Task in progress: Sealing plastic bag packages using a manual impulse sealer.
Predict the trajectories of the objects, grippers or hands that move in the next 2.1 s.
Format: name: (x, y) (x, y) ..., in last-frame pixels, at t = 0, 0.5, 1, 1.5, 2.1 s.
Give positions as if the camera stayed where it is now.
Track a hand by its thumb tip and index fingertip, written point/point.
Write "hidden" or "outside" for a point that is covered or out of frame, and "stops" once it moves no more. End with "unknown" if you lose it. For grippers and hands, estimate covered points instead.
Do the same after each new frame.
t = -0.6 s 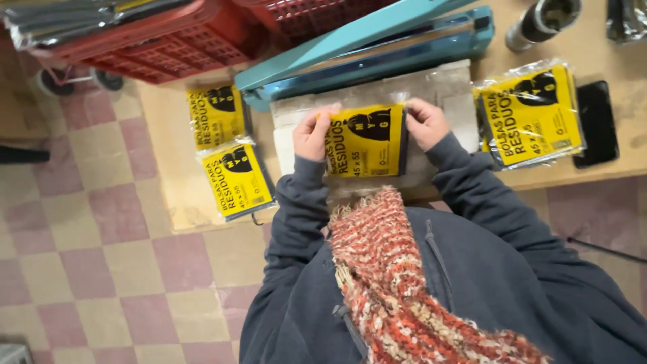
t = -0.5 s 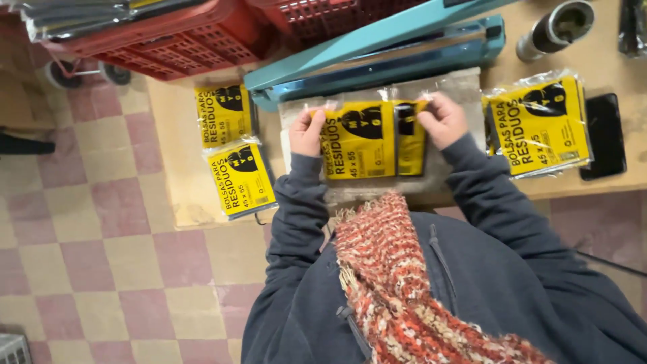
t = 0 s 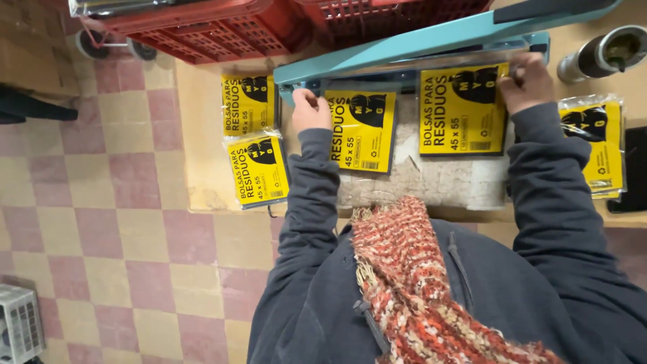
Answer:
yellow trash bag package: (361, 130) (361, 118) stops
left hand: (322, 94)/(313, 95) (320, 90)/(312, 93) (348, 114)/(327, 103) (393, 145)/(366, 112) (395, 142)/(365, 110)

